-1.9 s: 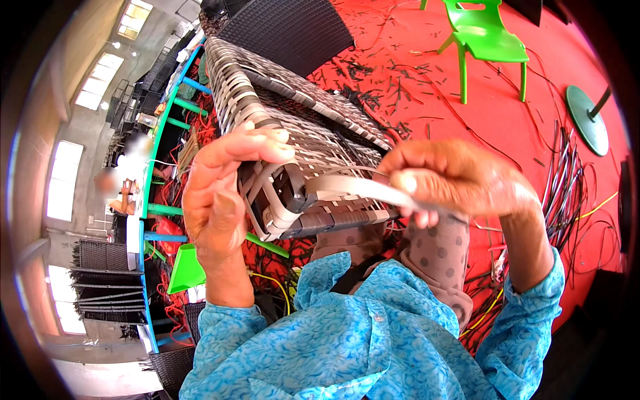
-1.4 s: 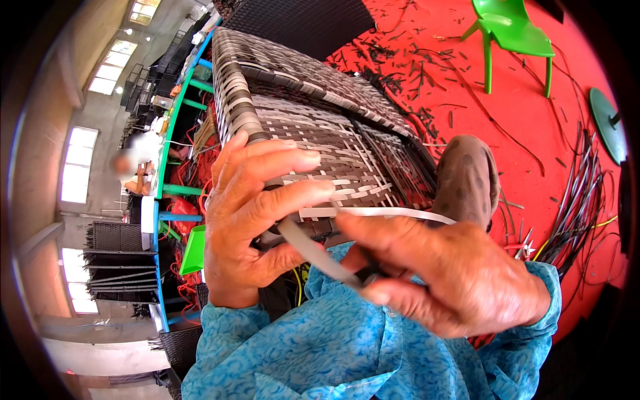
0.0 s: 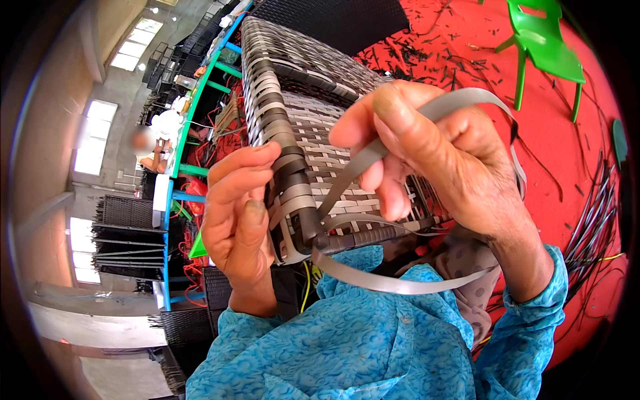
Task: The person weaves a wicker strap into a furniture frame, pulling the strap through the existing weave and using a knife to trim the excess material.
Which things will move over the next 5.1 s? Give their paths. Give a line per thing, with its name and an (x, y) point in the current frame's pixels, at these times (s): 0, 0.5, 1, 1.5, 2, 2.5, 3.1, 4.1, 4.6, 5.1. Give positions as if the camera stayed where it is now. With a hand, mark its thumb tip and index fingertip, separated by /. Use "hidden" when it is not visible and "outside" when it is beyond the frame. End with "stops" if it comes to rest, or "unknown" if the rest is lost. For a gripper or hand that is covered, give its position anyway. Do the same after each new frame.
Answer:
woven wicker furniture frame: (310, 135) (277, 94) (265, 116) (248, 120) (248, 120) (248, 120) (248, 120) (289, 131) (282, 128) (274, 120)
long grey wicker strap: (455, 98) (370, 29) (434, 118) (532, 152) (276, 262) (218, 6) (193, 137) (344, 215) (332, 204) (326, 205)
left hand: (252, 206)/(258, 167) (305, 190)/(323, 160) (275, 211)/(281, 210) (233, 215)/(266, 213) (213, 230)/(257, 219) (165, 134)/(231, 55) (172, 145)/(187, 125) (302, 239)/(284, 219) (298, 231)/(279, 217) (295, 227)/(285, 214)
right hand: (386, 82)/(341, 141) (214, 129)/(277, 167) unknown

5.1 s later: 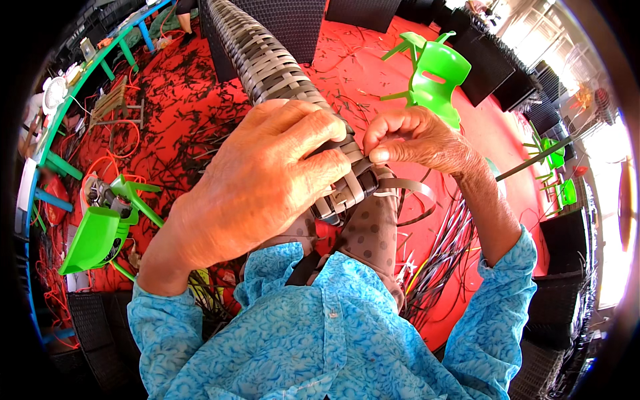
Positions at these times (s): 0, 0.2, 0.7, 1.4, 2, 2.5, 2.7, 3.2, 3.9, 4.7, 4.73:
woven wicker furniture frame: (285, 90) (287, 82) (292, 83) (303, 98) (302, 110) (300, 110) (298, 111) (296, 112) (303, 110) (308, 116) (308, 117)
long grey wicker strap: (362, 163) (365, 162) (365, 162) (377, 157) (324, 186) (329, 187) (306, 196) (364, 182) (371, 169) (383, 184) (384, 184)
left hand: (317, 185)/(334, 164) (322, 186)/(339, 168) (327, 183)/(336, 169) (322, 179)/(330, 174) (289, 207)/(288, 208) (296, 210)/(291, 221) (276, 204)/(272, 221) (343, 201)/(351, 187) (353, 182)/(372, 172) (355, 190)/(356, 194) (356, 190)/(357, 195)
right hand: (372, 157)/(364, 152) (373, 156)/(370, 153) (376, 158)/(373, 155) (393, 145)/(385, 132) (386, 163)/(382, 145) (371, 157)/(362, 141) (339, 185)/(329, 166) (378, 176)/(397, 175) (392, 162)/(395, 149) (401, 172)/(389, 141) (401, 174)/(388, 146)

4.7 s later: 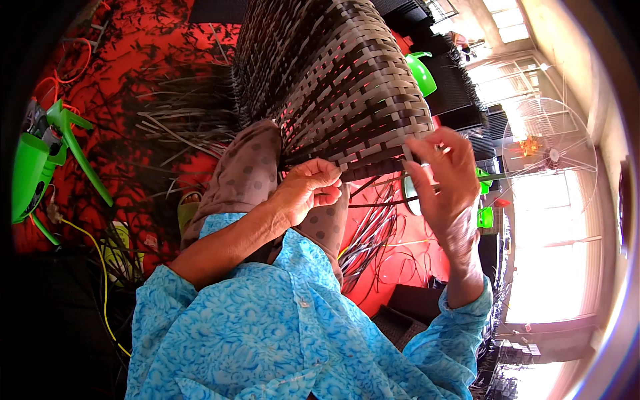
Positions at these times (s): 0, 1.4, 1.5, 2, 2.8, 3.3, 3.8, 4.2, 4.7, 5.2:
woven wicker furniture frame: (328, 85) (329, 93) (329, 93) (325, 92) (326, 99) (324, 98) (324, 96) (323, 98) (329, 104) (336, 101)
long grey wicker strap: (365, 170) (357, 171) (351, 192) (384, 164) (391, 162) (392, 160) (391, 160) (390, 159) (319, 151) (253, 180)
left hand: (336, 170)/(335, 174) (342, 191)/(338, 185) (341, 210)/(338, 201) (367, 171)/(377, 163) (385, 208)/(376, 147) (389, 180)/(381, 157) (373, 158)/(384, 158) (375, 158)/(379, 161) (254, 143)/(255, 145) (148, 167)/(138, 163)
right hand: (408, 168)/(411, 143) (396, 188)/(379, 160) (380, 199)/(364, 175) (406, 176)/(401, 156) (412, 162)/(409, 152) (409, 153)/(410, 150) (407, 148)/(408, 148) (408, 147)/(401, 141) (408, 165)/(415, 128) (412, 165)/(432, 127)

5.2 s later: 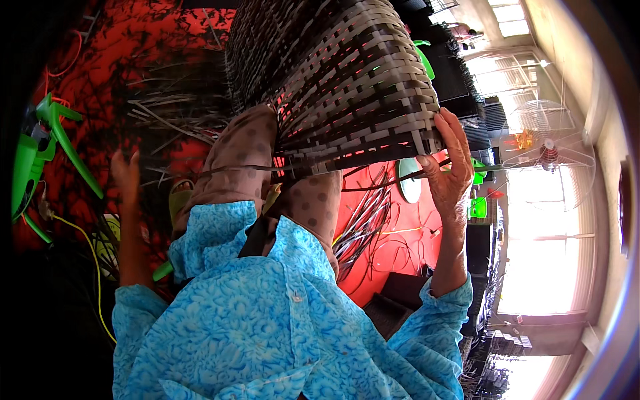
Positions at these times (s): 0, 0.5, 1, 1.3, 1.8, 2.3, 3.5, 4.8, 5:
woven wicker furniture frame: (335, 85) (347, 82) (356, 74) (355, 71) (322, 53) (377, 68) (405, 71) (396, 61) (388, 63)
long grey wicker strap: (245, 167) (324, 143) (209, 155) (299, 151) (323, 166) hidden (270, 130) (276, 139) (280, 137)
left hand: (137, 157)/(128, 153) (285, 150)/(282, 153) (138, 168)/(133, 161) (276, 152)/(275, 135) (308, 153)/(311, 142) (350, 145)/(364, 125) (327, 156)/(325, 158) (360, 147)/(347, 156) (374, 144)/(360, 152)
right hand: (414, 155)/(436, 116) (426, 158)/(453, 128) (463, 146)/(435, 130) (441, 130)/(414, 130) (415, 140)/(398, 138) (430, 122)/(403, 147) (442, 123)/(402, 141) (399, 160)/(430, 126) (410, 151)/(441, 120)

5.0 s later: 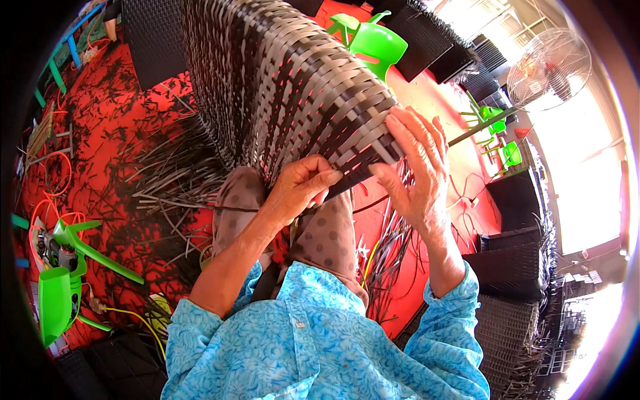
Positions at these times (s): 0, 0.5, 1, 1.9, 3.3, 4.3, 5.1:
woven wicker furniture frame: (285, 95) (301, 102) (300, 105) (292, 105) (294, 107) (292, 119) (281, 123)
long grey wicker strap: (240, 209) (249, 203) (294, 185) (153, 227) (340, 238) (373, 182) (375, 181)
left hand: (337, 172)/(328, 185) (345, 165)/(340, 176) (287, 196)/(288, 196) (228, 255)/(222, 250) (337, 190)/(332, 181) (378, 205)/(366, 199) (371, 178)/(364, 157)
right hand: (367, 173)/(392, 117) (403, 133)/(421, 97) (307, 185)/(304, 174) (259, 251)/(248, 223) (369, 254)/(365, 250) (384, 177)/(388, 179) (374, 150)/(380, 148)

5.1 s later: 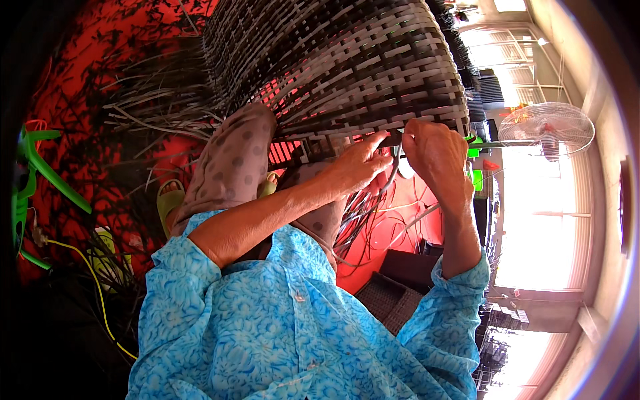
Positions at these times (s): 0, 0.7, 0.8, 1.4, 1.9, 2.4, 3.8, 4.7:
woven wicker furniture frame: (335, 70) (335, 74) (335, 75) (335, 72) (340, 69) (346, 66) (358, 71) (351, 78)
long grey wicker strap: (394, 160) (394, 144) (392, 140) (390, 136) (390, 142) (372, 146) (390, 192) (372, 158)
left hand: (393, 156)/(384, 135) (391, 146)/(386, 135) (385, 147)/(386, 138) (377, 141)/(381, 138) (392, 132)/(403, 125) (393, 133)/(390, 129) (378, 149)/(396, 130) (376, 169)/(381, 147)
right hand: (408, 133)/(412, 134) (406, 133)/(406, 128) (405, 135)/(404, 129) (403, 136)/(405, 131) (403, 138)/(415, 124) (426, 159)/(414, 156) (397, 139)/(400, 123) (382, 134)/(383, 122)

